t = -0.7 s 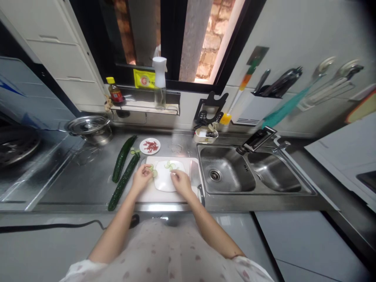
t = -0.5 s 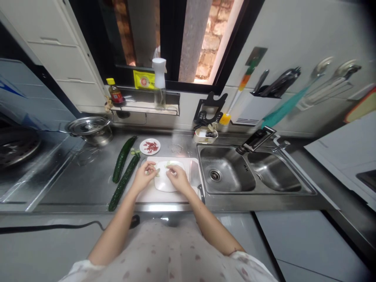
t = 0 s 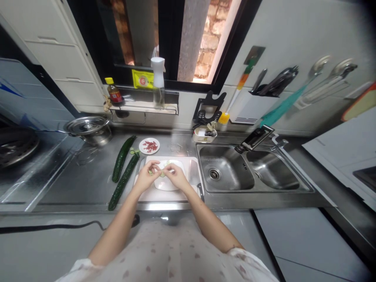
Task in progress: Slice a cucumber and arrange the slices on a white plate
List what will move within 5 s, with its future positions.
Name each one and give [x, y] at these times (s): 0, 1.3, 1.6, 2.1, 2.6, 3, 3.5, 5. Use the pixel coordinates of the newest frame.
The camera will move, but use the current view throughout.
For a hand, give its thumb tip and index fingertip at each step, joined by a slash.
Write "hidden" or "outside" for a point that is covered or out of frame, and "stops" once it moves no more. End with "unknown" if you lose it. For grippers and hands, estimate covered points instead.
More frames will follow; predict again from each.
thin cucumber slice: [162, 173] [165, 169] [163, 167] [163, 166] [164, 167] [169, 166] [177, 170] [179, 174]
left hand: [161, 171]/[159, 164] [165, 168]/[161, 165] [166, 169]/[161, 164] [166, 169]/[160, 158] [167, 169]/[164, 161] [170, 169]/[168, 164] [174, 172]/[173, 171] [175, 174]/[178, 173]
right hand: [164, 170]/[165, 172] [167, 169]/[167, 171] [167, 170]/[168, 172] [167, 170]/[168, 172] [171, 169]/[171, 170] [175, 166]/[174, 168] [181, 169]/[180, 170] [184, 168]/[185, 168]

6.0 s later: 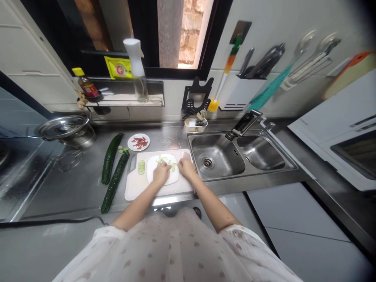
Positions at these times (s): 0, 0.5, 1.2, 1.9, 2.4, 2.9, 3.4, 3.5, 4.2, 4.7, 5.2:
thin cucumber slice: [141, 172] [141, 172] [141, 172] [141, 172] [141, 172] [142, 170] [149, 167] [154, 169] [158, 170] [159, 163] [159, 165]
left hand: [168, 169]/[172, 168] [169, 169]/[171, 168] [165, 173]/[168, 171] [138, 175]/[139, 172] [141, 172]/[138, 170] [140, 171]/[140, 169] [148, 166]/[148, 165] [152, 167]/[152, 165] [156, 168]/[155, 164] [156, 163]/[159, 170] [158, 164]/[159, 166]
right hand: [180, 163]/[180, 164] [178, 164]/[179, 165] [176, 166]/[175, 168] [173, 172]/[171, 175] [174, 174]/[172, 176] [176, 174]/[173, 175] [170, 170]/[168, 169] [167, 169]/[165, 166] [164, 167]/[162, 169] [163, 163]/[159, 163] [162, 166]/[157, 166]

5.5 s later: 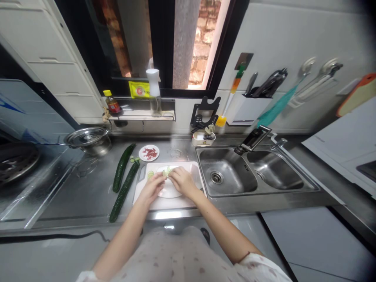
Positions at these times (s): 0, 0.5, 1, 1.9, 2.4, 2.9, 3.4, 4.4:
thin cucumber slice: [166, 174] [166, 169] [166, 169] [167, 170] [169, 178] [170, 186] stops
left hand: [167, 176]/[166, 174] [167, 174]/[164, 169] [167, 172]/[164, 167] [168, 173]/[166, 167] [170, 180]/[167, 176] [166, 187]/[168, 182] stops
right hand: [170, 177]/[168, 177] [170, 174]/[168, 176] [170, 173]/[170, 177] [171, 174]/[171, 178] [172, 183]/[171, 186] [174, 188]/[172, 191] [172, 189]/[172, 191] [171, 190]/[170, 192]

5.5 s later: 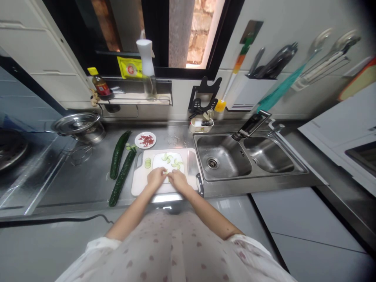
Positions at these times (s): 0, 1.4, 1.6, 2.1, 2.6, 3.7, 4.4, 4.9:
thin cucumber slice: [147, 165] [147, 165] [147, 165] [147, 165] [148, 164] [159, 161] [164, 160] [162, 164]
left hand: [166, 173]/[166, 171] [148, 168]/[148, 166] [146, 166]/[144, 164] [148, 165]/[144, 164] [146, 165]/[146, 164] [159, 162]/[155, 160] [160, 159]/[158, 158] [161, 159]/[164, 160]
right hand: [170, 176]/[168, 178] [171, 175]/[170, 176] [172, 176]/[170, 177] [173, 176]/[171, 177] [174, 176]/[172, 178] [164, 160]/[162, 156] [166, 156]/[166, 159] [164, 159]/[164, 162]

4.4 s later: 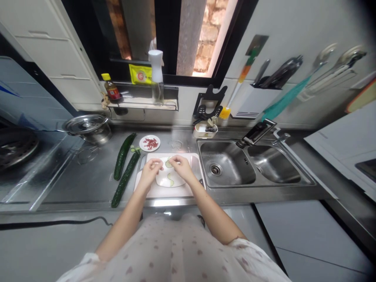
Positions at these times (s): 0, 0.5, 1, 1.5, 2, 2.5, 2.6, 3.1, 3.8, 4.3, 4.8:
thin cucumber slice: [169, 164] [167, 167] [165, 163] [163, 161] [164, 162] [164, 163] [165, 163] [167, 168] [169, 175] stops
left hand: [164, 163]/[162, 162] [166, 162]/[168, 163] [166, 166]/[163, 159] [167, 165]/[162, 156] [167, 166]/[163, 156] [166, 166]/[163, 158] [167, 166]/[164, 159] [166, 170]/[165, 167] [166, 180]/[167, 177] [166, 180]/[167, 179] [166, 182]/[169, 179]
right hand: [170, 160]/[170, 163] [168, 163]/[168, 165] [169, 164]/[169, 166] [168, 164]/[169, 167] [169, 164]/[169, 167] [169, 164]/[169, 167] [169, 164]/[169, 167] [170, 168]/[171, 169] [174, 174]/[173, 176] stops

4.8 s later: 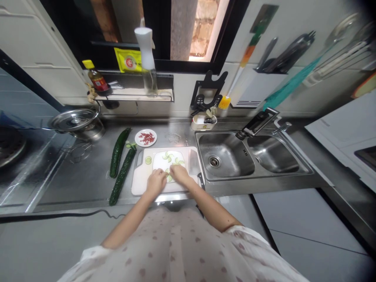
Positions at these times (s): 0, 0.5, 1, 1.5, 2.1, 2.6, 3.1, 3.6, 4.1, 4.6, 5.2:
left hand: [164, 177]/[168, 175] [165, 179]/[169, 177] [165, 179]/[169, 177] [164, 180]/[169, 177] [163, 181]/[167, 179] [164, 180]/[167, 179] [163, 178]/[167, 179] [151, 169]/[155, 166] [147, 162]/[145, 160] [148, 162]/[145, 161] [149, 158]/[148, 159]
right hand: [171, 172]/[171, 172] [174, 171]/[175, 170] [175, 172]/[175, 174] [173, 173]/[172, 174] [172, 175]/[170, 175] [171, 175]/[169, 175] [172, 174]/[170, 175] [174, 172]/[172, 172] [179, 171]/[176, 172] stops

